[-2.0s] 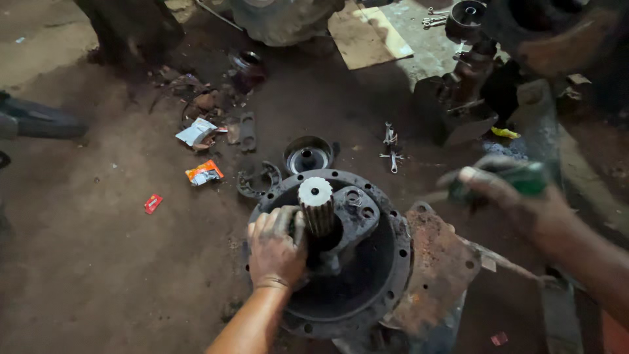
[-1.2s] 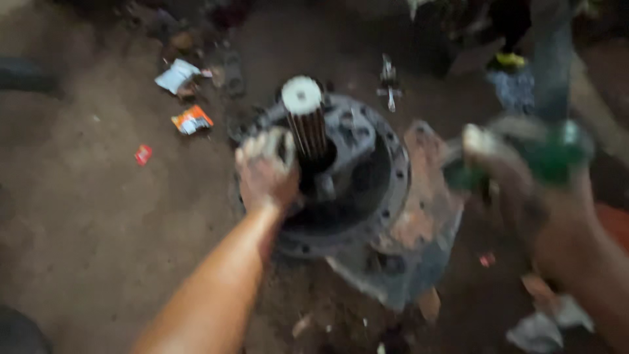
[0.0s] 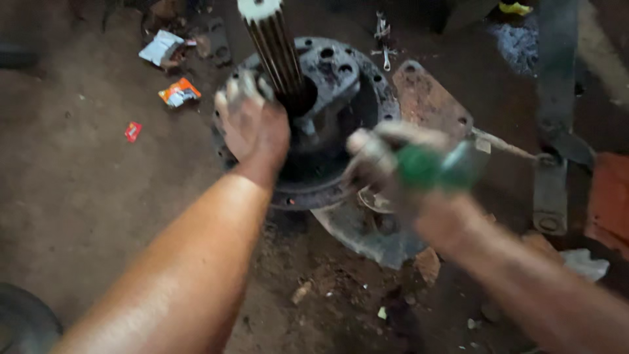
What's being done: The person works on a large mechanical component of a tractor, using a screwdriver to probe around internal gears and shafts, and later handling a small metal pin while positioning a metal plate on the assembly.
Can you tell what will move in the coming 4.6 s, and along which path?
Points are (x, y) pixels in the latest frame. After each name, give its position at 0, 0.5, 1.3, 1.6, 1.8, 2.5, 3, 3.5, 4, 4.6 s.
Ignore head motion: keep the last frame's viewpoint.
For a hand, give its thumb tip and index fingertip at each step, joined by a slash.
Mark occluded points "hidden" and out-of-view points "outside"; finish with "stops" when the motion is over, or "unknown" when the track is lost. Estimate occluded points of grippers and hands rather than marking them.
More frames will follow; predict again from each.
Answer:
green-handled long screwdriver: (398, 169) (454, 100) (418, 160) (385, 211) (442, 164) (398, 214) (437, 142) (407, 175) (449, 187) (464, 159)
left hand: (263, 84)/(256, 80) (260, 83)/(245, 64) (263, 84)/(254, 78) (261, 82)/(253, 71) (264, 84)/(251, 65) (269, 78)/(260, 77) (268, 77)/(263, 75) (267, 80)/(263, 81) (266, 81)/(260, 79) (271, 76)/(264, 71)
right hand: (363, 145)/(363, 168) (422, 82)/(405, 103) (392, 126)/(383, 161) (362, 185)/(353, 200) (407, 144)/(388, 162) (384, 187)/(368, 202) (398, 137)/(382, 153) (400, 140)/(378, 158) (458, 143)/(444, 143) (467, 124)/(445, 142)

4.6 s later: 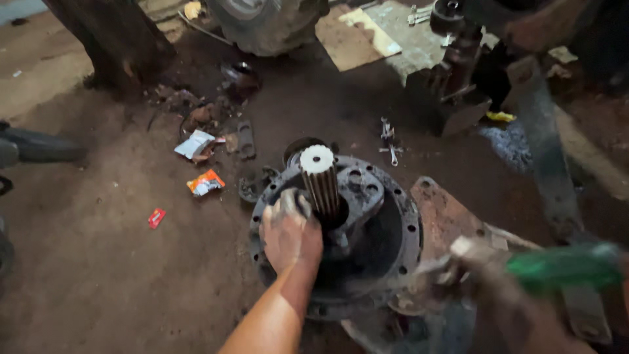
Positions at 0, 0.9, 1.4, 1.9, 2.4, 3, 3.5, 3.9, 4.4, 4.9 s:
green-handled long screwdriver: (486, 269) (424, 236) (488, 188) (447, 229) (466, 200) (452, 222) (437, 204) (423, 242) (422, 267) (437, 255)
right hand: (483, 238)/(465, 251) (429, 210)/(426, 226) (477, 163)/(467, 181) (442, 203)/(432, 221) (444, 194)/(436, 217) (436, 193)/(427, 213) (417, 186)/(407, 206) (411, 216)/(401, 238) (418, 236)/(398, 262) (437, 228)/(409, 249)

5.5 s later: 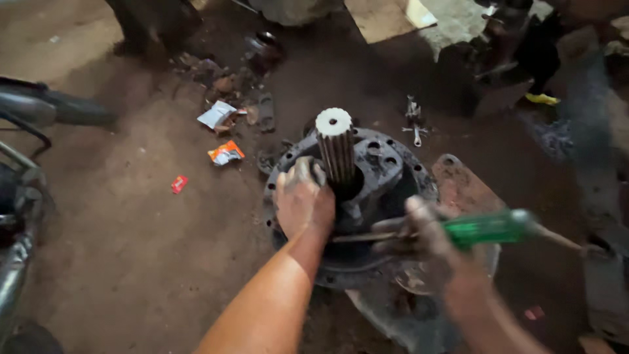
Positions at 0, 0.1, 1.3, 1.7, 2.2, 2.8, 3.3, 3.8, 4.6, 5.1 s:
green-handled long screwdriver: (428, 234) (380, 255) (418, 256) (504, 248) (437, 244) (547, 211) (501, 200) (455, 261) (442, 113) (389, 91)
left hand: (318, 168)/(310, 163) (317, 167)/(310, 162) (320, 169)/(312, 163) (321, 168)/(314, 162) (318, 172)/(311, 166) (313, 172)/(309, 169) (319, 178)/(313, 176) (322, 179)/(316, 175) (326, 200)/(310, 186) (325, 194)/(312, 177)
right hand: (415, 204)/(406, 224) (384, 233)/(366, 237) (406, 222)/(387, 240) (502, 213)/(491, 233) (438, 218)/(419, 240) (555, 175)/(540, 200) (488, 183)/(467, 215) (463, 261)/(448, 252) (426, 98)/(427, 116) (375, 64)/(371, 92)

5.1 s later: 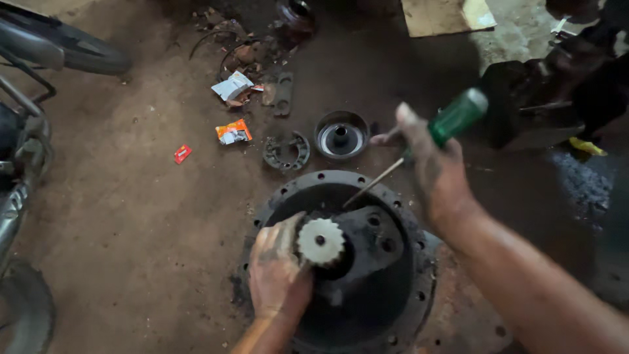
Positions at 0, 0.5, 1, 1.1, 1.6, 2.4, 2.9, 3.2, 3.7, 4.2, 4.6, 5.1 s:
green-handled long screwdriver: (413, 152) (386, 142) (429, 153) (441, 142) (374, 120) (372, 146) (312, 174) (359, 131) (363, 143) (377, 151) (361, 160) (345, 165)
left hand: (308, 242)/(300, 215) (301, 172)/(281, 172) (290, 176)/(273, 175) (285, 175)/(274, 176) (290, 181)/(285, 185) (294, 185)/(284, 184) (296, 183)/(287, 183) (296, 178)/(288, 181) (301, 180)/(291, 176) (264, 256)/(269, 247) (279, 303)/(280, 282) (297, 320)/(296, 302)
right hand: (405, 120)/(393, 143) (373, 110)/(386, 122) (421, 128)/(416, 150) (434, 124)/(427, 150) (356, 95)/(363, 119) (359, 126)/(364, 150) (292, 169)/(299, 173) (336, 125)/(345, 141) (348, 127)/(361, 145) (378, 123)/(372, 144) (350, 145)/(358, 175) (328, 161)/(343, 180)

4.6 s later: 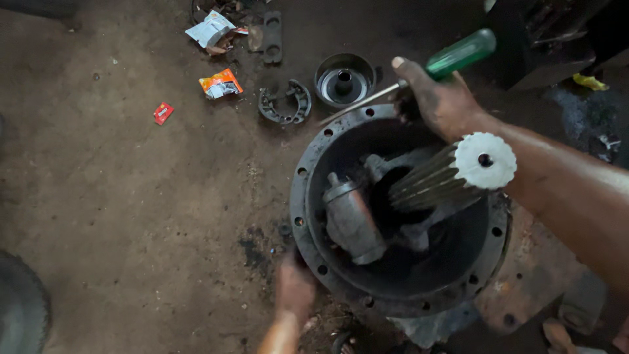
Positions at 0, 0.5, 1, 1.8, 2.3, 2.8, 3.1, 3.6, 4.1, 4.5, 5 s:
green-handled long screwdriver: (408, 82) (394, 88) (389, 92) (396, 94) (388, 89) (384, 87) (381, 92) (385, 93) (392, 84) (386, 93) (394, 87)
left hand: (321, 254)/(315, 233) (332, 268)/(326, 252) (326, 247)/(334, 240) (309, 231)/(327, 231) (305, 226)/(328, 231) (305, 234)/(306, 225) (321, 249)/(303, 225) (325, 239)/(310, 214) (315, 233)/(314, 223) (283, 220)/(281, 222) (317, 113)/(297, 120)
right hand: (398, 64)/(401, 101) (376, 85)/(388, 108) (371, 91)/(381, 86) (379, 94)/(395, 111) (371, 88)/(386, 104) (367, 87)/(379, 100) (363, 92)/(381, 102) (369, 93)/(386, 104) (373, 88)/(385, 92) (367, 94)/(382, 108) (374, 82)/(391, 99)

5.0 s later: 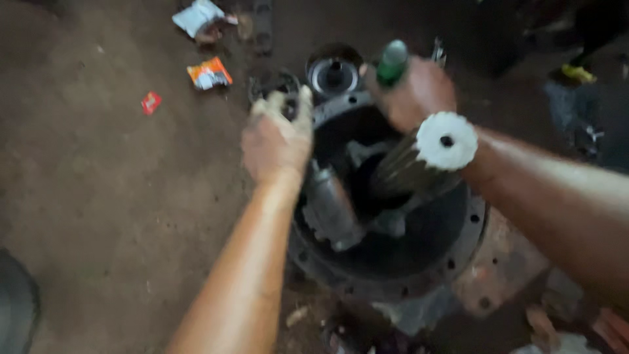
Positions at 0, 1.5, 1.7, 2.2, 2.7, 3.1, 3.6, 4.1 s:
left hand: (308, 105)/(289, 112) (300, 110)/(277, 112) stops

